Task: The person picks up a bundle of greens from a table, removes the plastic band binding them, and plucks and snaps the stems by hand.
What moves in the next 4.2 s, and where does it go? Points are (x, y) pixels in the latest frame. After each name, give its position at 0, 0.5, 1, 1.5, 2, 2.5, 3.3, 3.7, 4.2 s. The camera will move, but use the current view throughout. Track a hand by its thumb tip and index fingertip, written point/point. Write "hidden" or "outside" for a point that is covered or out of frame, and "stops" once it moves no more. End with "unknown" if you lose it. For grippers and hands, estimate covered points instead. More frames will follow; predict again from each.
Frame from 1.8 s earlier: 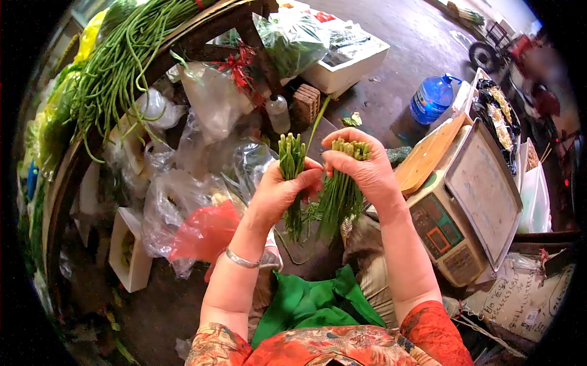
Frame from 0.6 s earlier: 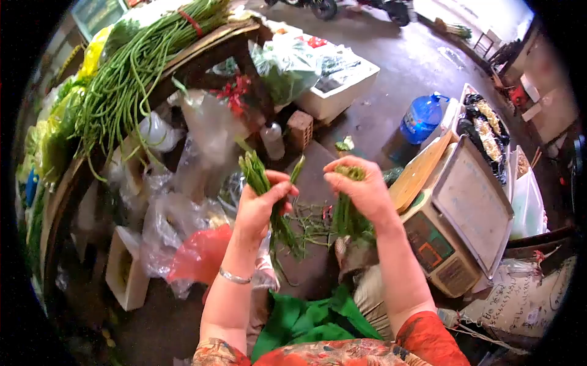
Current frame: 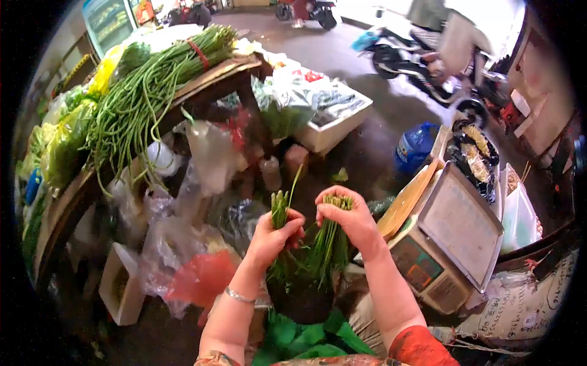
thin bunch of green chives: (281, 231) (284, 227) (278, 228) (277, 227) (284, 232) (279, 230) (276, 229) (274, 226) (293, 234)
left hand: (301, 220)/(301, 220) (301, 220)/(306, 211) (299, 221)/(300, 217) (296, 219)/(297, 218) (305, 228)/(309, 227) (297, 219)/(302, 216) (294, 218)/(296, 216) (290, 211)/(296, 217) (313, 237)/(314, 238)
right hand: (321, 207)/(320, 204) (317, 205)/(319, 204) (319, 205)/(318, 202) (323, 202)/(318, 195) (316, 210)/(312, 205) (319, 205)/(320, 205) (312, 211)/(316, 209) (324, 203)/(327, 200) (310, 221)/(310, 217)

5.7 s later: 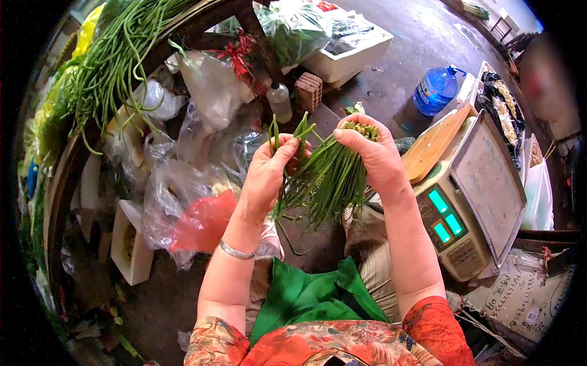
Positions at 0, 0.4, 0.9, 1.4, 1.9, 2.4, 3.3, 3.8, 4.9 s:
thick bunch of green chives: (341, 170) (349, 169) (351, 175) (351, 181) (356, 181) (347, 179) (343, 177) (337, 180) (291, 125)
thin bunch of green chives: (288, 161) (282, 155) (295, 164) (293, 163) (265, 158) (298, 176) hidden hidden hidden
left hand: (292, 138)/(302, 140) (286, 136)/(298, 141) (301, 145)/(313, 151) (305, 152)/(310, 156) (271, 134)/(277, 139) (317, 164)/(325, 169) (318, 168)/(324, 155) (311, 160)/(311, 159) (255, 154)/(330, 179)
right hand: (340, 132)/(341, 130) (345, 134)/(343, 129) (333, 138)/(334, 136) (330, 145)/(332, 147) (333, 147)/(334, 145) (328, 146)/(327, 145) (330, 153)/(328, 151) (328, 156)/(327, 153) (273, 229)/(262, 198)

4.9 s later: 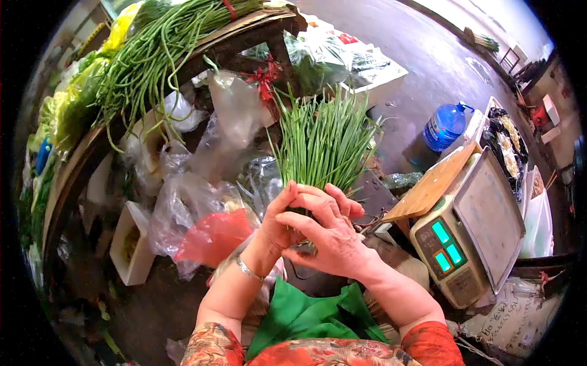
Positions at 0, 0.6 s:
left hand: (287, 178)/(348, 206) (316, 210)/(326, 198)
right hand: (292, 246)/(288, 217) (311, 227)/(306, 199)

